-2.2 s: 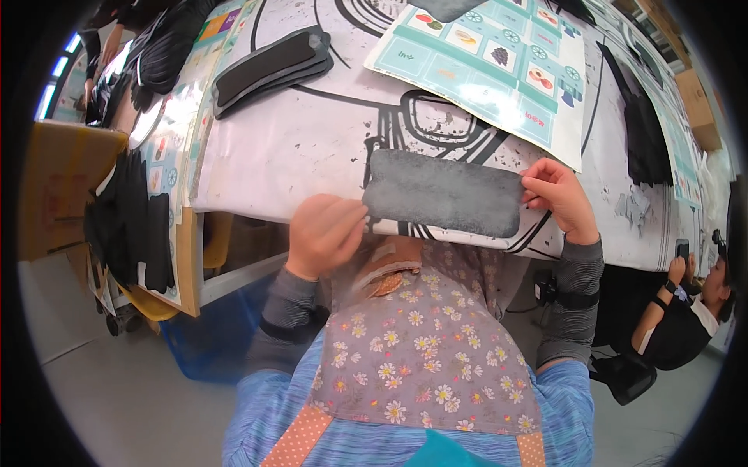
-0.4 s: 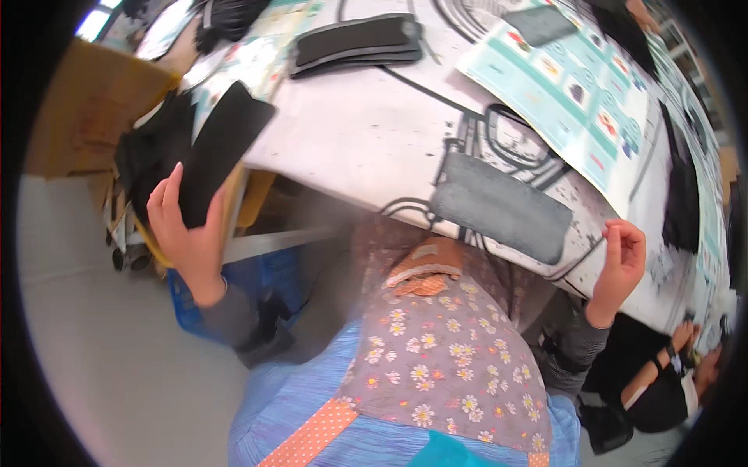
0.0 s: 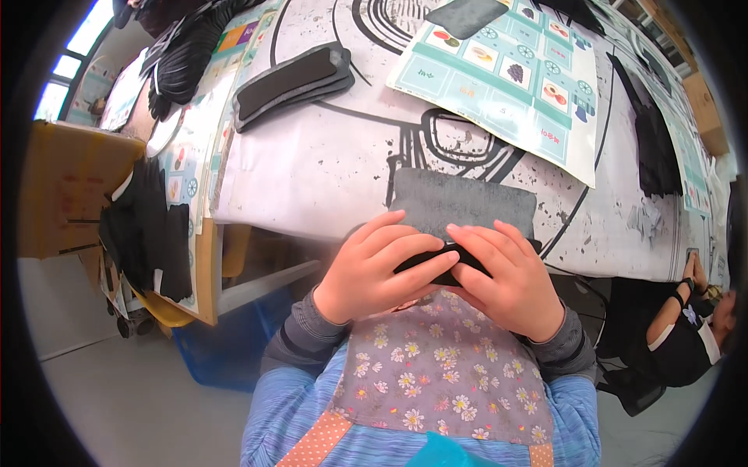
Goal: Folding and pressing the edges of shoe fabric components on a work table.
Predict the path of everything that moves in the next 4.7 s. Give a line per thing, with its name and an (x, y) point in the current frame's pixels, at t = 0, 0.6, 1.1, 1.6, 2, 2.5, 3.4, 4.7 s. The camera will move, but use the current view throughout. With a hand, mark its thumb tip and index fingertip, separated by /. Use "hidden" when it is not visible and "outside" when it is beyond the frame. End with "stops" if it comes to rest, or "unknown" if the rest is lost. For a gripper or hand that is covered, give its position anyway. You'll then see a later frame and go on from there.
gray fabric piece: (464, 205) (448, 209) (448, 211) (448, 212) (449, 213) (458, 220) (448, 220) (456, 208)
black fabric insert: (450, 263) (458, 208) (444, 208) (443, 208) (444, 206) (467, 212) (464, 212) (452, 200)
left hand: (437, 286)/(447, 260) (366, 191)/(372, 161) (371, 197)/(389, 169) (377, 195)/(395, 171) (405, 204)/(406, 172) (397, 206)/(398, 170) unknown
right hand: (461, 285)/(461, 270) (483, 237)/(472, 208) (474, 236)/(460, 208) (474, 235)/(460, 208) (472, 236)/(460, 208) (498, 244)/(509, 202) (499, 239)/(510, 194) (451, 231)/(456, 213)

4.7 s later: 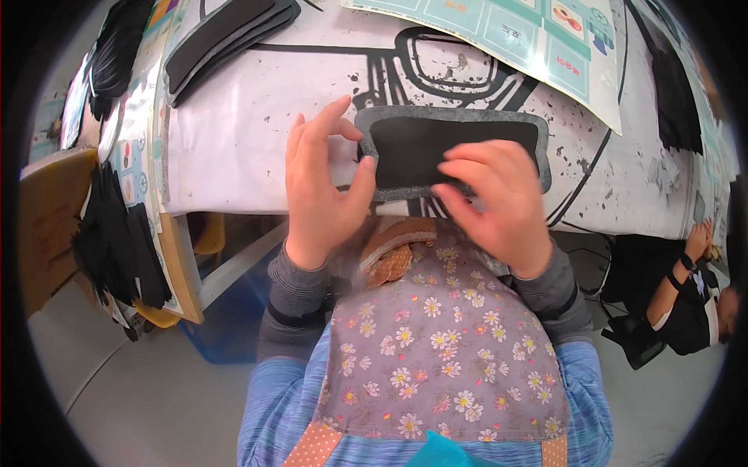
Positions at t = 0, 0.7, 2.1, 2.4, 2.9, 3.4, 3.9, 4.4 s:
gray fabric piece: (450, 152) (448, 152) (428, 155) (429, 156) (430, 159) (438, 159) (455, 155) (446, 157)
black fabric insert: (446, 149) (450, 152) (430, 157) (430, 157) (433, 160) (435, 159) (456, 153) (445, 157)
left hand: (364, 163)/(347, 103) (360, 160)/(366, 119) (348, 177)/(353, 156) (344, 177)/(349, 158) (332, 176)/(323, 152) (425, 215)/(378, 133) (428, 200)/(428, 127) (377, 210)/(324, 121)
right hand: (448, 187)/(453, 166) (394, 184)/(400, 161) (395, 201)/(395, 163) (395, 203)/(392, 169) (395, 232)/(382, 164) (425, 221)/(436, 138) (388, 250)/(408, 143) (447, 219)/(490, 134)

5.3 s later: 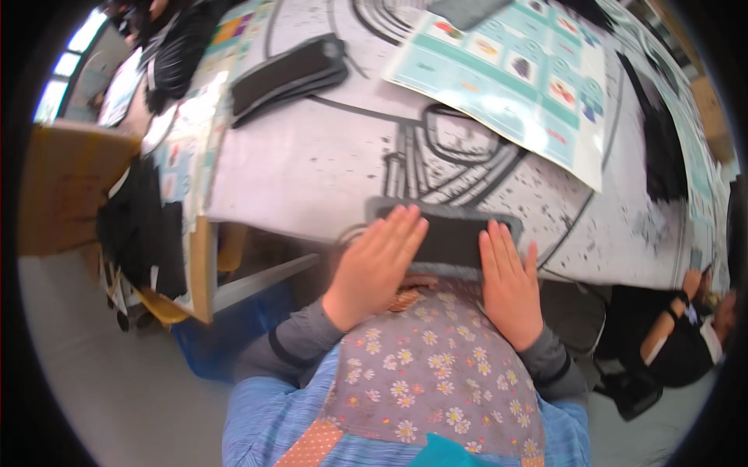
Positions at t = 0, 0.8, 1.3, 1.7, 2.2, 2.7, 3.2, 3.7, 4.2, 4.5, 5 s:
gray fabric piece: (445, 241) (272, 70) stops
black fabric insert: (449, 242) (271, 68) stops
gray fabric piece: (465, 9) (465, 9) (465, 9) (462, 5) (420, 177) (348, 190) (352, 188) (356, 185) (359, 185) (361, 179) (374, 214)
laminated fruit train poster: (514, 70) (514, 70) (514, 70) (514, 70) (514, 70) (514, 70) (514, 70) (514, 70) (510, 123) (491, 99) (336, 85)
laminated fruit train poster: (697, 163) (697, 163) (697, 163) (697, 163) (697, 163) (684, 152) (695, 122) (537, 64) (525, 60) (501, 31) (150, 23)
left hand: (402, 262)/(419, 221) (252, 114)/(249, 94) (356, 173)/(363, 138) (385, 172)/(384, 136) (382, 160)/(407, 161) (314, 192)/(331, 176) unknown
right hand: (479, 278)/(486, 234) (353, 75)/(338, 66) (462, 46)/(468, 40) (474, 17)/(478, 16) (493, 222)/(496, 212) (692, 206)/(692, 218) (693, 199)/(696, 183) (501, 143)/(474, 138) (596, 139)/(585, 135) (599, 136)/(585, 119) (126, 56)/(141, 62)

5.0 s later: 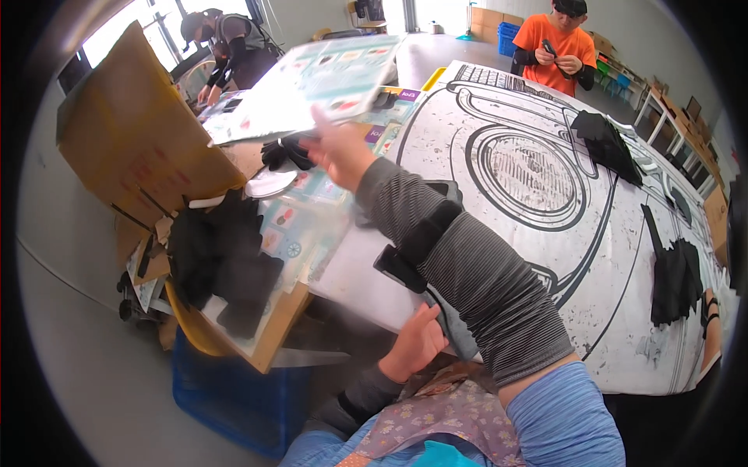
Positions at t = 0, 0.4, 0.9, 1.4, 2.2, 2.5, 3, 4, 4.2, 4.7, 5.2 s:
gray fabric piece: (453, 327) (453, 303) (502, 304) (509, 321) (527, 321) stops
laminated fruit train poster: (454, 227) (313, 189) hidden hidden hidden hidden hidden hidden hidden hidden hidden
laminated fruit train poster: (310, 88) (330, 141) stops
stack of gray and black fabric pieces: hidden hidden hidden (661, 353) (657, 327) (640, 274) (423, 201) (407, 199) stops
black fabric insert: (251, 297) (251, 297) (251, 297) (251, 297) (251, 297) (251, 297) (251, 297) (254, 288) (254, 291) (315, 277) (513, 366)
left hand: (436, 306)/(452, 296) (439, 299)/(459, 293) (461, 287)/(500, 283) (459, 313)/(477, 298) (484, 344)/(496, 316) (473, 340)/(484, 316) (356, 253)/(356, 239) (251, 307)/(224, 292) (251, 308)/(229, 295) (287, 316)/(274, 303) (503, 359)/(514, 338)
right hand: (315, 113)/(312, 124) (487, 266)/(479, 260) (548, 336)/(532, 333) (566, 325)/(561, 324) (660, 332)/(653, 320) (636, 280)/(630, 270) (449, 198)/(436, 188) (532, 399)/(511, 372) (537, 410)/(523, 378) (509, 405)/(506, 393) (524, 384)/(524, 374)

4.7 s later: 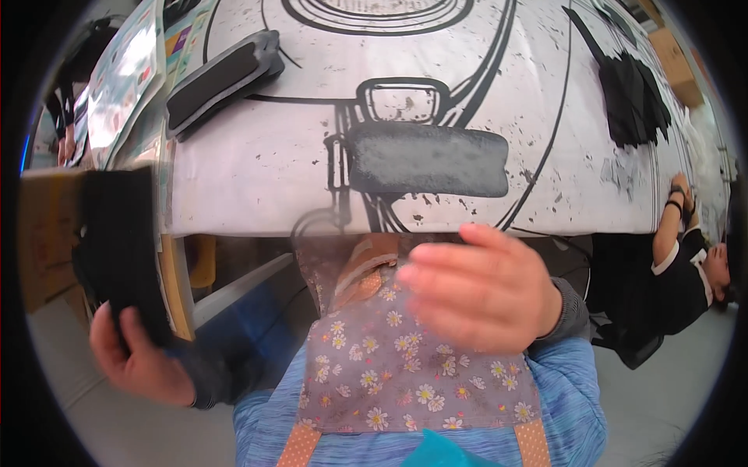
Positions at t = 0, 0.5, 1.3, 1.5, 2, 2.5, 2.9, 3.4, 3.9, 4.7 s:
black fabric insert: (123, 251) (420, 237) (423, 167) (423, 166) (419, 161) (419, 163) (431, 169) (435, 174) (431, 173) (423, 168)
left hand: (136, 303)/(122, 297) (402, 228)/(406, 194) (347, 176)/(352, 146) (352, 178)/(355, 143) (359, 184)/(360, 138) (365, 186)/(368, 147) (352, 185)/(362, 157) (349, 183)/(359, 157) (349, 184)/(358, 157) (337, 179)/(333, 140)
right hand: (429, 306)/(410, 294) (453, 255)/(443, 244) (448, 194)/(439, 165) (447, 192)/(439, 165) (447, 189)/(439, 163) (446, 189)/(438, 163) (471, 195)/(467, 138) (475, 199)/(476, 140) (476, 198)/(476, 145) (539, 174)/(548, 168)

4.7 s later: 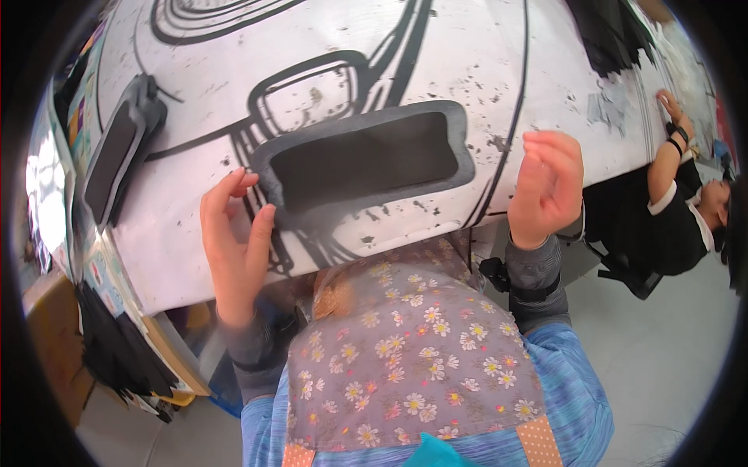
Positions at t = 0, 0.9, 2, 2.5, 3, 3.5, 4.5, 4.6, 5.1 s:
gray fabric piece: (363, 162) (356, 163) (347, 161) (349, 162) (358, 160) (350, 154) stops
black fabric insert: (363, 161) (377, 158) (370, 156) (372, 156) (369, 152) (346, 149) (356, 148) (362, 145) (350, 148)
left hand: (268, 207)/(245, 169) (285, 201)/(272, 159) (288, 209)/(272, 165) (287, 209)/(273, 166) (266, 204)/(252, 166) (349, 197)/(302, 133) (352, 194)/(303, 129) (370, 191)/(316, 124) (362, 197)/(311, 133)
right hand: (516, 148)/(528, 141) (313, 168)/(287, 144) (316, 173)/(310, 168) (319, 173)/(300, 166) (348, 211)/(329, 141) (363, 208)/(367, 128) (386, 201)/(409, 115) (385, 202)/(408, 113) (353, 225)/(362, 127)

